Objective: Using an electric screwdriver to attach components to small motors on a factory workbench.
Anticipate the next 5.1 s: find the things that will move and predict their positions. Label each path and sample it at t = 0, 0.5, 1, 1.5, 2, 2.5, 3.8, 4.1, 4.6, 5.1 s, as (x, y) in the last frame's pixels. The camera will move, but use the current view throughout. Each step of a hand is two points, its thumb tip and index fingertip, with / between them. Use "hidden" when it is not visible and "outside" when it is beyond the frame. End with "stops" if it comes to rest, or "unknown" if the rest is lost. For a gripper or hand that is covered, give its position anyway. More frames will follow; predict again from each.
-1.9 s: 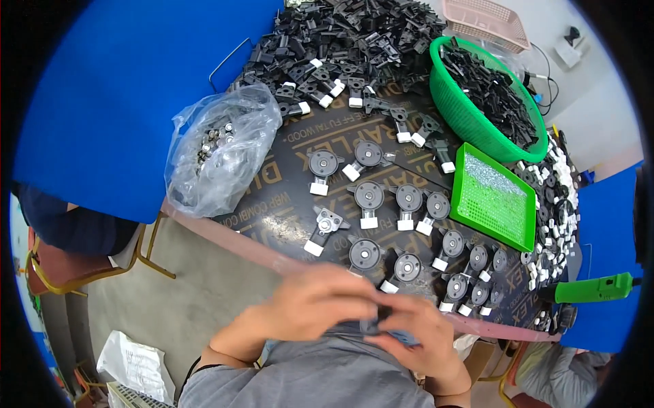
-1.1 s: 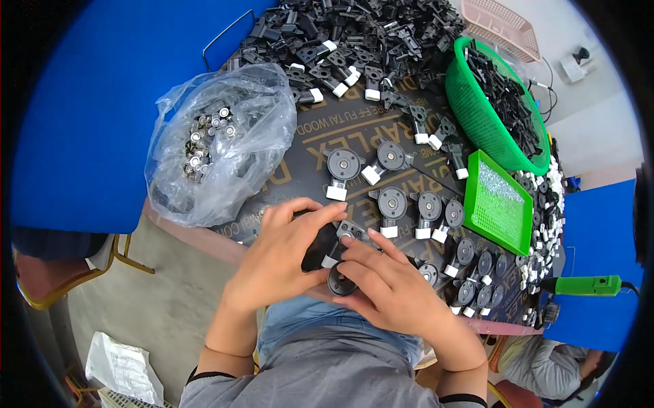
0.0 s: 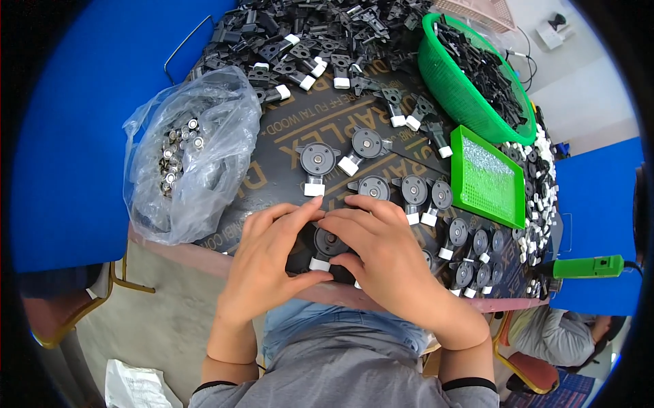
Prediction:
green electric screwdriver: (585, 267) (585, 267) (585, 267) (585, 267) (586, 265) (582, 239) (572, 227) (572, 226) (576, 225) (584, 250)
left hand: (319, 278)/(321, 199) (321, 274)/(314, 203) (429, 393)/outside outside (538, 375)/(560, 368) (575, 346)/(583, 316) (487, 319)/(483, 315) (489, 310)/(487, 306) (485, 261)/(496, 233) (484, 260)/(495, 234)
right hand: (341, 260)/(324, 221) (344, 265)/(336, 215) (559, 296)/(558, 289) (564, 317)/(566, 310) (586, 290)/(600, 276) (571, 220)/(596, 220) (549, 203)/(559, 195) (550, 204)/(559, 196) (558, 210)/(565, 198) (565, 262)/(573, 244)

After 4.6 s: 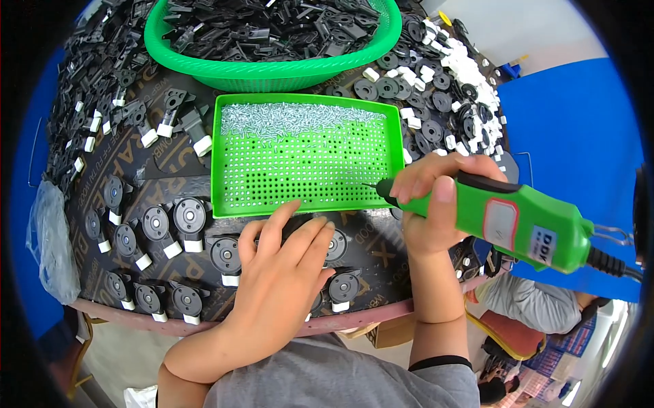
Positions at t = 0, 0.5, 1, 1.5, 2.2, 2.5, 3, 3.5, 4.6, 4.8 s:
green electric screwdriver: (498, 217) (474, 329) (467, 309) (477, 296) (492, 215) (463, 317) (460, 307) (437, 309) (495, 206) (519, 256)
left hand: (320, 273)/(327, 231) (329, 266)/(336, 228) (331, 265)/(334, 227) (334, 267)/(333, 228) (328, 267)/(325, 225) (331, 267)/(330, 227) (330, 263)/(329, 225) (330, 261)/(329, 224) (329, 262)/(325, 217) (329, 261)/(325, 216)
right hand: (439, 185)/(467, 153) (412, 339)/(462, 285) (404, 316)/(448, 269) (424, 285)/(463, 246) (436, 177)/(468, 157) (449, 322)/(496, 273) (363, 296)/(421, 256) (378, 313)/(429, 267) (437, 162)/(469, 144) (484, 226)/(515, 197)

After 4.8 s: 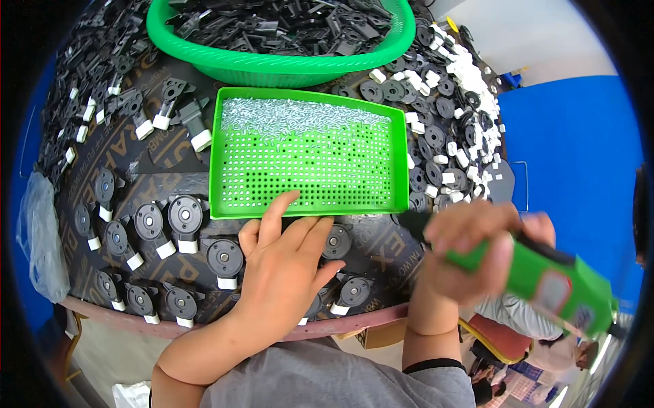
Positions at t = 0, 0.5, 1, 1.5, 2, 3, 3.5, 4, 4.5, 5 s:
green electric screwdriver: (526, 270) (474, 337) (483, 326) (512, 235) (506, 231) (481, 374) (482, 362) (514, 227) (509, 230) (482, 372)
left hand: (328, 265)/(326, 219) (329, 263)/(328, 223) (327, 261)/(327, 222) (354, 306)/(350, 266) (354, 304)/(356, 274) (348, 305)/(358, 274) (350, 307)/(359, 275) (353, 301)/(351, 262) (351, 300)/(349, 262) (345, 296)/(354, 261)
right hand: (494, 240)/(523, 211) (396, 334)/(450, 293) (403, 304)/(445, 275) (472, 198)/(497, 178) (456, 188)/(486, 171) (437, 364)/(469, 336) (427, 350)/(458, 325) (470, 186)/(496, 172) (467, 190)/(494, 177) (424, 365)/(462, 339)

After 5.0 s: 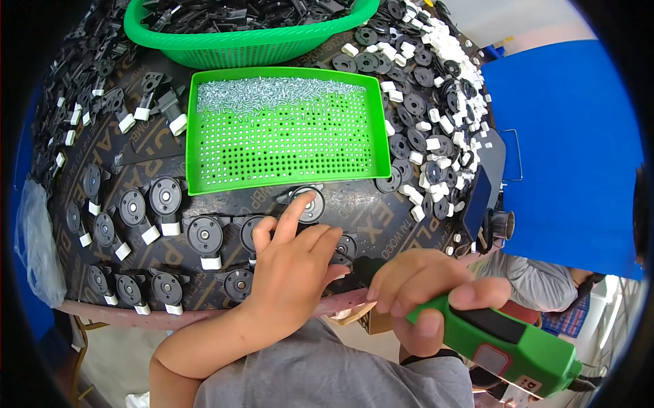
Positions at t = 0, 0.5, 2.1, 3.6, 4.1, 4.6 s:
green electric screwdriver: (484, 337) (475, 327) (529, 333) (492, 165) (495, 173) (490, 174)
left hand: (333, 272)/(337, 233) (329, 268)/(338, 236) (343, 269)/(339, 228) (299, 280)/(289, 228) (250, 273)/(246, 235) (262, 284)/(263, 249)
right hand: (414, 332)/(456, 300) (388, 310)/(439, 276) (484, 312)/(528, 277) (446, 129)/(470, 120) (446, 135)/(469, 126) (446, 137)/(470, 128)

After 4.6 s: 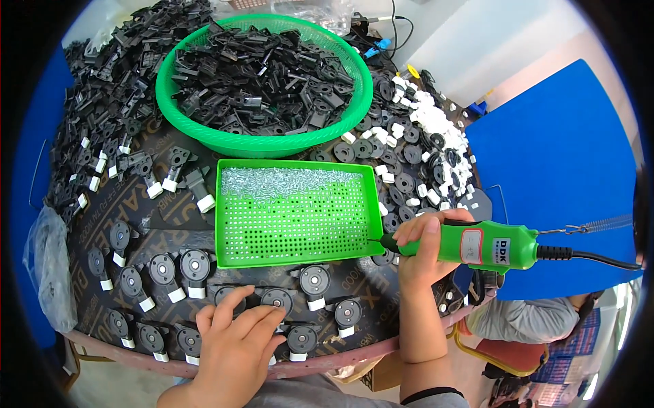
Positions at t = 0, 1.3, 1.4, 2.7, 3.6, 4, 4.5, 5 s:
green electric screwdriver: (467, 244) (439, 406) (436, 407) (491, 316) (465, 250) (435, 404) (411, 399) (429, 389)
left hand: (278, 343)/(281, 315) (309, 355)/(310, 348) (309, 355)/(311, 348) (320, 348)/(311, 319) (321, 347)/(312, 316) (319, 343)/(317, 313) (318, 341)/(316, 313) (318, 344)/(319, 319)
right hand: (429, 219)/(449, 207) outside/(463, 392) outside/(461, 392) (461, 291)/(483, 267) (425, 225)/(447, 210) (404, 402)/(433, 374) (340, 389)/(375, 364) (392, 393)/(429, 369)

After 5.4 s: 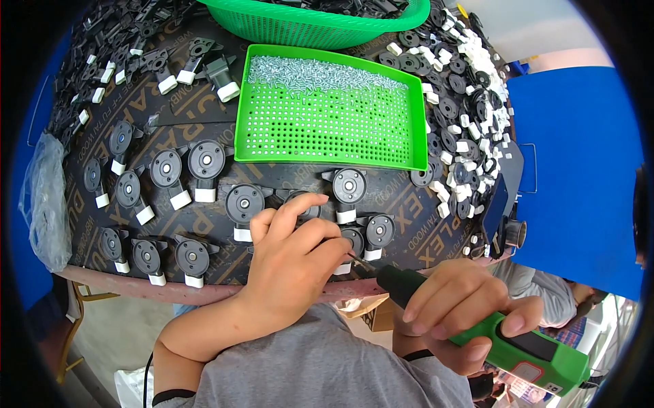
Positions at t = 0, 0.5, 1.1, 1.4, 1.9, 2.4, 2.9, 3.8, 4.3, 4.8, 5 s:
green electric screwdriver: (498, 339) (544, 292) (526, 171) (516, 164) (520, 174) (487, 337) (475, 328) (517, 164) (553, 266) (464, 347) (465, 347)
left hand: (339, 258)/(344, 249) (300, 196)/(309, 169) (429, 359)/(465, 342) (435, 389)/(437, 390) (337, 299)/(353, 275) (337, 268)/(341, 229) (338, 265)/(340, 228) (339, 269)/(335, 227) (342, 269)/(343, 227) (338, 265)/(344, 227) (342, 264)/(350, 226)
right hand: (471, 355)/(510, 322) (540, 278)/(565, 243) (490, 127)/(510, 116) (482, 126)/(503, 111) (481, 134)/(504, 124) (430, 344)/(478, 308) (405, 316)/(451, 284) (471, 122)/(493, 113) (553, 249)/(577, 220) (411, 342)/(454, 319) (409, 337)/(451, 316)

